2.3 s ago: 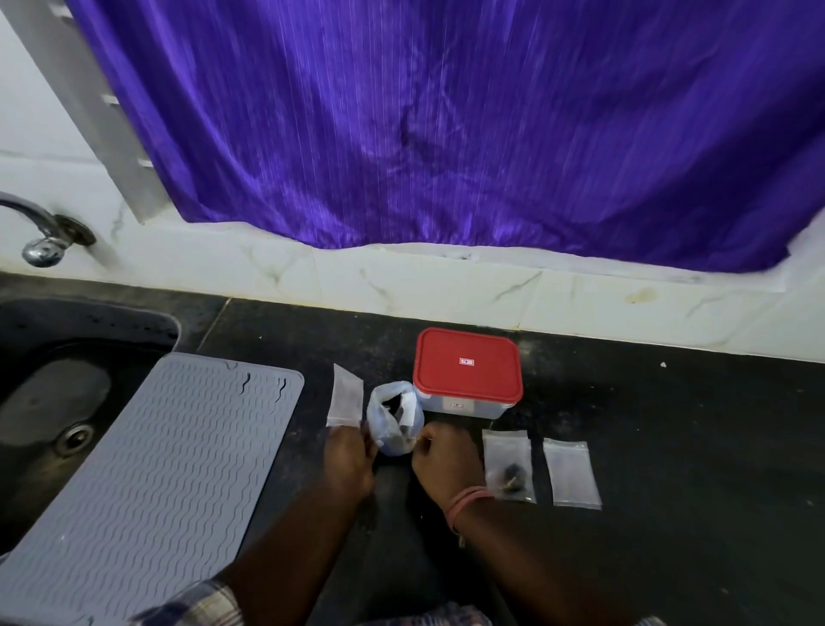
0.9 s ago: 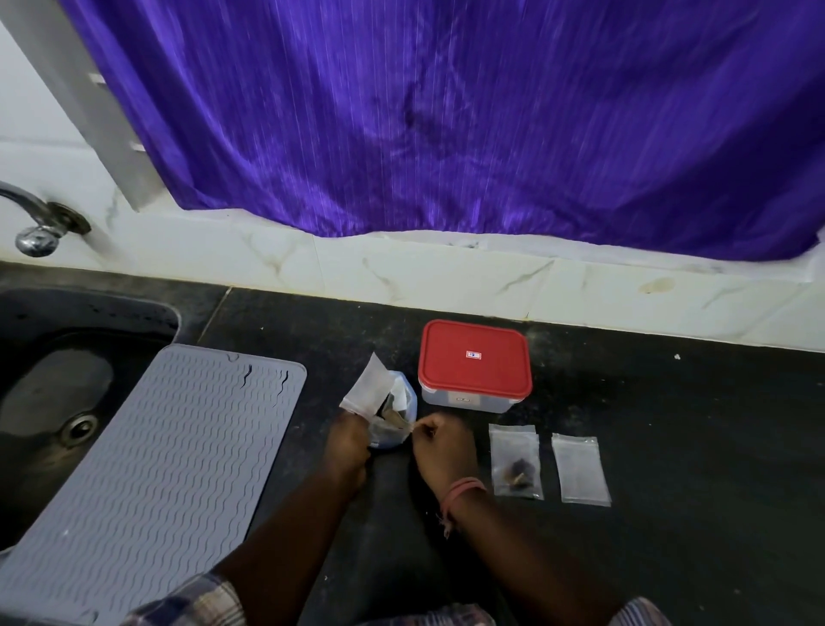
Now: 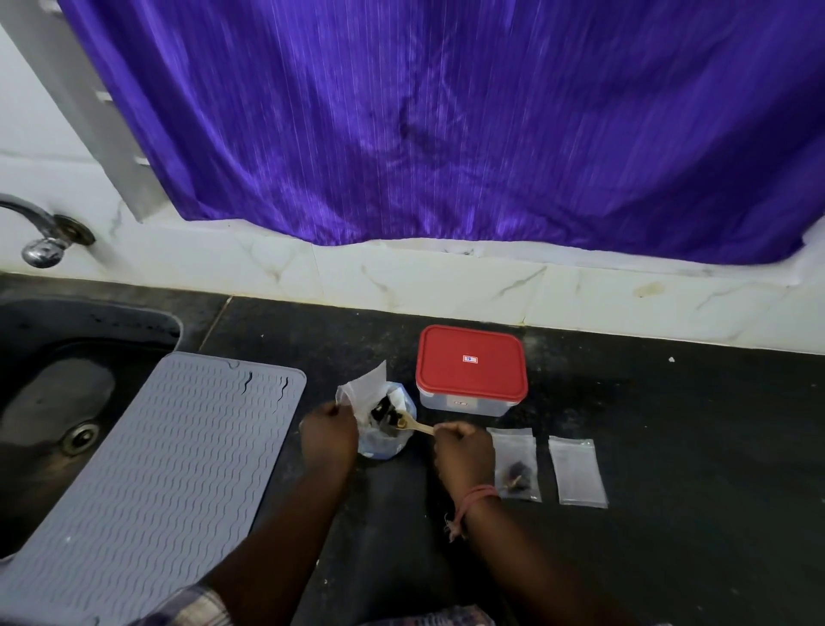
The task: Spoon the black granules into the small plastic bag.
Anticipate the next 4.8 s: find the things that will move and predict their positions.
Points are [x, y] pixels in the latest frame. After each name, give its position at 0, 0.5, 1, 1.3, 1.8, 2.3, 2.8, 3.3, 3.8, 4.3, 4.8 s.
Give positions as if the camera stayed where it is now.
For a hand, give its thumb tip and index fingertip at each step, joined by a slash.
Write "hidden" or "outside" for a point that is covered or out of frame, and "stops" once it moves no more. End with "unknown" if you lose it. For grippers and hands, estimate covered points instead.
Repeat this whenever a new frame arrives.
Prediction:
small wooden spoon: [416, 426] [403, 433] [411, 427] [406, 409] [388, 404] [383, 401] [400, 413] [401, 424] [419, 425] [400, 403] [383, 407]
small clear zip bag: [363, 391] [350, 394] [341, 388] [350, 397] [366, 396] [349, 404] [351, 387] [368, 391] [364, 386] [371, 392] [375, 396]
left hand: [340, 410]/[349, 420] [324, 398]/[329, 389] [324, 388]/[331, 396] [335, 393]/[340, 408] [361, 404]/[367, 423] [335, 408]/[343, 408] [340, 407]/[342, 405] [353, 411]/[362, 418] [345, 398]/[355, 396] [355, 397]/[363, 407] [359, 400]/[370, 401]
right hand: [437, 430]/[427, 431] [423, 440]/[412, 439] [437, 433]/[427, 434] [436, 420]/[429, 428] [406, 402]/[398, 413] [414, 408]/[404, 406] [412, 424]/[411, 436] [414, 429]/[407, 431] [443, 429]/[432, 429] [422, 404]/[413, 407] [395, 442]/[384, 423]

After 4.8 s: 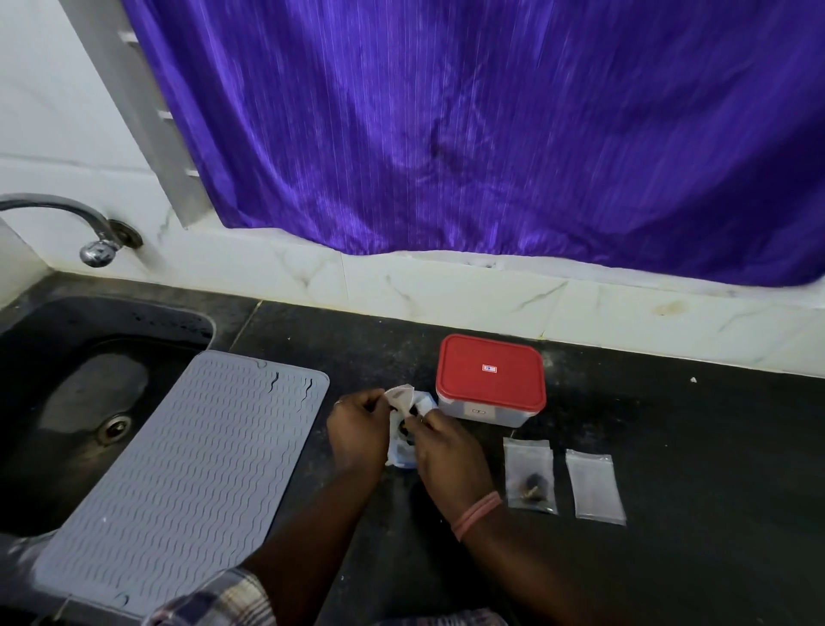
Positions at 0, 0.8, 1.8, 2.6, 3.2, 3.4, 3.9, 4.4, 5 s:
small wooden spoon: [405, 409] [422, 413] [425, 423] [445, 431] [439, 439] [438, 441] [434, 447] [442, 437] [421, 413]
small clear zip bag: [397, 399] [379, 393] [385, 399] [387, 400] [384, 400] [382, 399] [390, 402] [391, 404] [408, 406]
left hand: [382, 402]/[393, 404] [370, 409]/[372, 411] [383, 418]/[392, 428] [389, 417]/[394, 434] [378, 422]/[389, 431] [377, 419]/[386, 424] [391, 425]/[397, 429] [378, 419]/[383, 420] [398, 415]/[401, 419]
right hand: [415, 444]/[405, 425] [430, 436]/[426, 429] [443, 437]/[434, 434] [465, 433]/[456, 434] [464, 443]/[451, 444] [471, 443]/[459, 444] [455, 453]/[444, 459] [471, 445]/[463, 446] [431, 418]/[427, 431]

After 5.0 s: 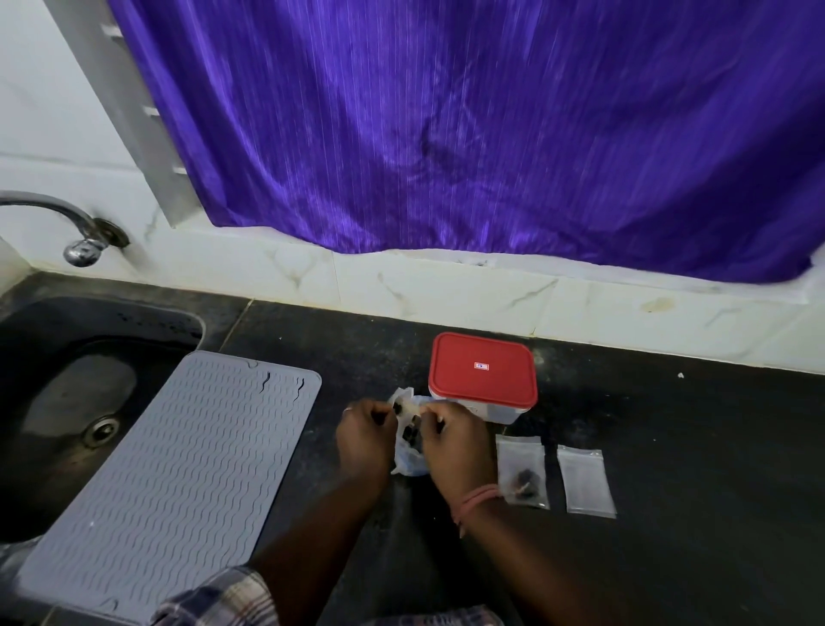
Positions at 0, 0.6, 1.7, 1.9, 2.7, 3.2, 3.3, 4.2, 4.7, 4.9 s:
small wooden spoon: [414, 410] [441, 428] [460, 445] stops
small clear zip bag: [401, 404] [383, 394] [413, 412] [435, 407] [514, 429] [507, 398] [506, 396] [513, 413] stops
left hand: [391, 413]/[394, 417] [367, 406]/[375, 403] [401, 395]/[407, 395] [416, 411]/[419, 405] [508, 396]/[519, 394] [512, 376]/[520, 371] [511, 371]/[521, 367] [502, 387]/[508, 389] [496, 385]/[504, 390] [504, 381]/[505, 387]
right hand: [424, 415]/[420, 428] [467, 436]/[462, 440] [433, 385]/[428, 393] [451, 381]/[444, 389] [534, 395]/[525, 402] [525, 379]/[516, 377] [523, 377]/[514, 374] [541, 395]/[539, 402] [530, 391]/[524, 394] [533, 390]/[526, 392]

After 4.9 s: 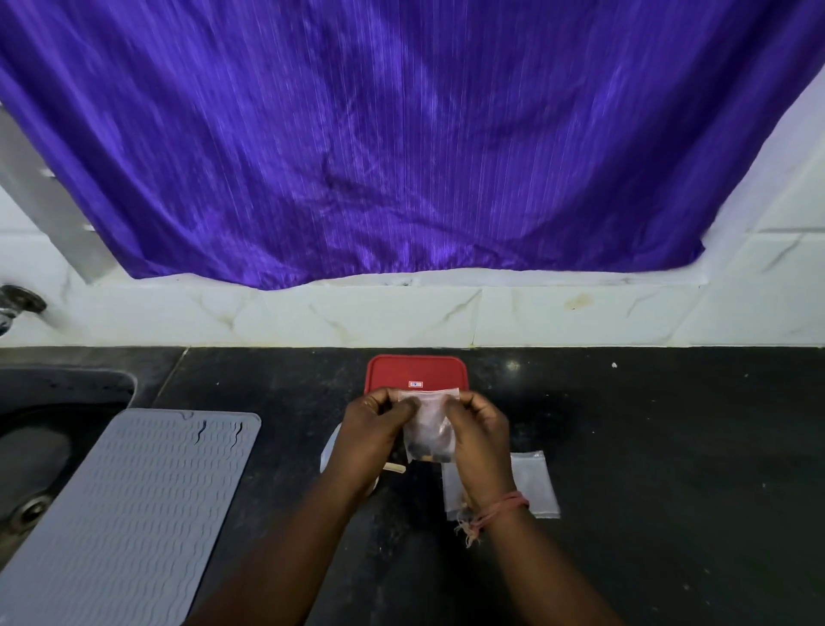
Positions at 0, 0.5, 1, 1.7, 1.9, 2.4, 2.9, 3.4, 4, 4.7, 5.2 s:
small clear zip bag: [429, 426] [435, 424] [453, 449] [457, 474] stops
small clear zip bag: [534, 484] [534, 484] [534, 484] [534, 484] [534, 484] [534, 484] [531, 470] [456, 471] [414, 467] [375, 453] [374, 439]
left hand: [415, 398]/[420, 404] [405, 405]/[411, 412] [438, 423]/[440, 434] [439, 488]/[455, 482] [439, 485]/[454, 473] [464, 489]/[464, 471] [488, 494]/[496, 483] [444, 459]/[450, 465] [413, 475]/[411, 476] [374, 470]/[378, 471] [357, 445]/[358, 456]
right hand: [447, 403]/[439, 406] [452, 404]/[448, 407] [468, 427]/[465, 428] [477, 487]/[472, 486] [480, 479]/[479, 478] [519, 503]/[517, 505] [529, 529]/[525, 520] [463, 516]/[462, 515] [417, 465]/[413, 472] [388, 457]/[378, 466] [369, 447]/[369, 450]

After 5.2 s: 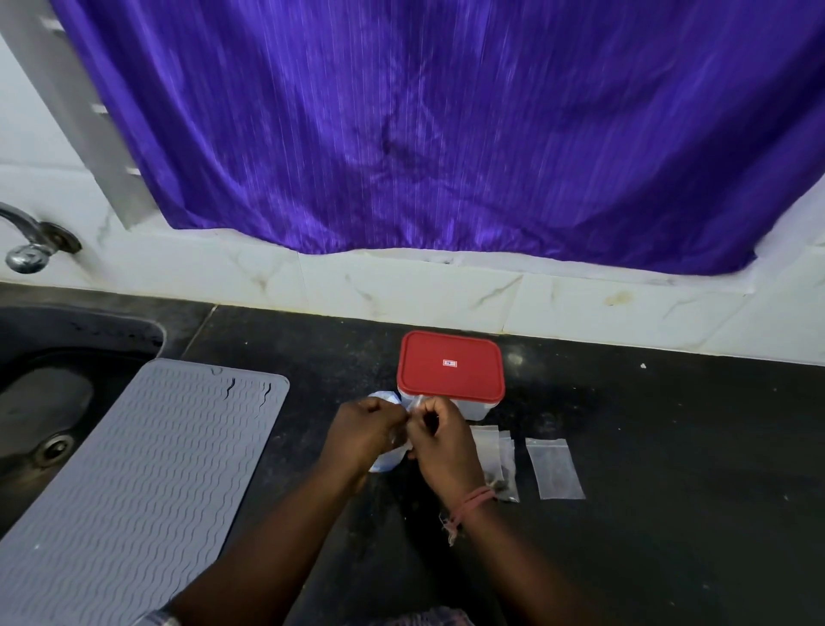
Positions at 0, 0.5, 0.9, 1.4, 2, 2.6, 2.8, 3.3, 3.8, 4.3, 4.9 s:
small wooden spoon: [390, 433] [390, 433] [390, 433] [390, 433] [398, 421] [388, 429] [394, 435] [407, 438] [399, 417] [395, 419] [385, 407]
small clear zip bag: [415, 410] [413, 409] [393, 408] [346, 395] [342, 397] [365, 386] [364, 389] [350, 392] [354, 397] [363, 401] [374, 404]
left hand: [399, 415]/[400, 426] [405, 423]/[412, 409] [379, 415]/[391, 399] [329, 396]/[330, 398] [334, 418]/[334, 419] [370, 401]/[380, 406] [384, 385]/[390, 415] [329, 394]/[329, 386] [342, 394]/[340, 394] [354, 401]/[353, 428] [356, 412]/[363, 436]
right hand: [411, 418]/[411, 421] [418, 413]/[424, 412] [397, 417]/[386, 409] [409, 408]/[405, 406] [412, 422]/[406, 424] [401, 433]/[396, 446] [414, 438]/[401, 443] [431, 448]/[420, 447] [426, 428]/[414, 430] [425, 426]/[412, 431] [397, 445]/[391, 423]

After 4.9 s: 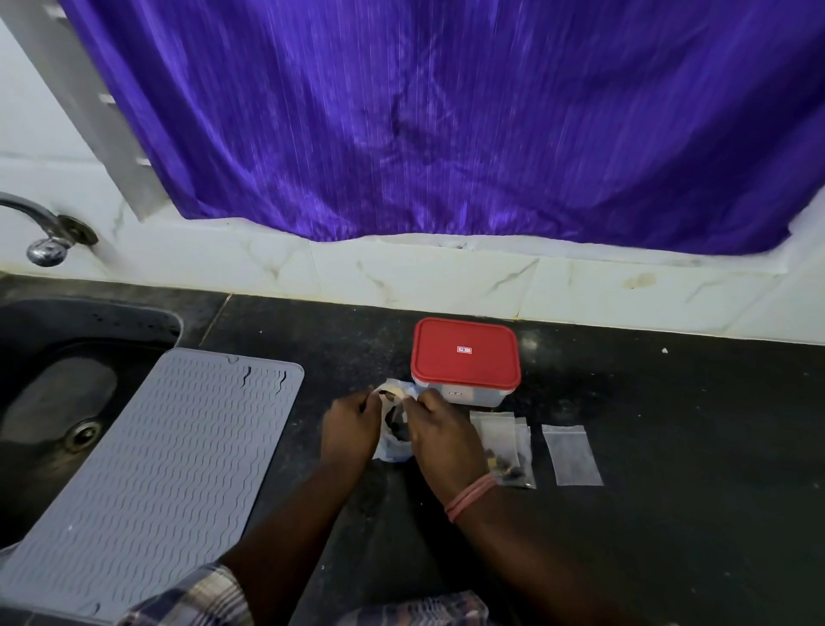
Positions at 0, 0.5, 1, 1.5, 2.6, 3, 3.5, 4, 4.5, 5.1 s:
small wooden spoon: [400, 395] [424, 388] [409, 424] [399, 418] [403, 416] [390, 409] [413, 403] [409, 412] [401, 418] [411, 428]
small clear zip bag: [388, 392] [358, 394] [359, 395] [370, 398] [374, 407] [377, 408] [361, 403] [375, 399] [363, 394] [367, 395]
left hand: [371, 400]/[377, 424] [347, 411]/[363, 417] [353, 410]/[364, 420] [350, 411]/[361, 420] [359, 405]/[366, 415] [372, 414]/[380, 428] [349, 415]/[364, 430] [371, 405]/[383, 414] [366, 405]/[378, 410] [370, 399]/[377, 405]
right hand: [412, 433]/[406, 411] [440, 396]/[438, 401] [422, 428]/[424, 438] [408, 428]/[407, 432] [430, 421]/[419, 426] [398, 421]/[395, 423] [430, 414]/[426, 420] [424, 418]/[422, 421] [418, 421]/[411, 427] [428, 433]/[417, 439]

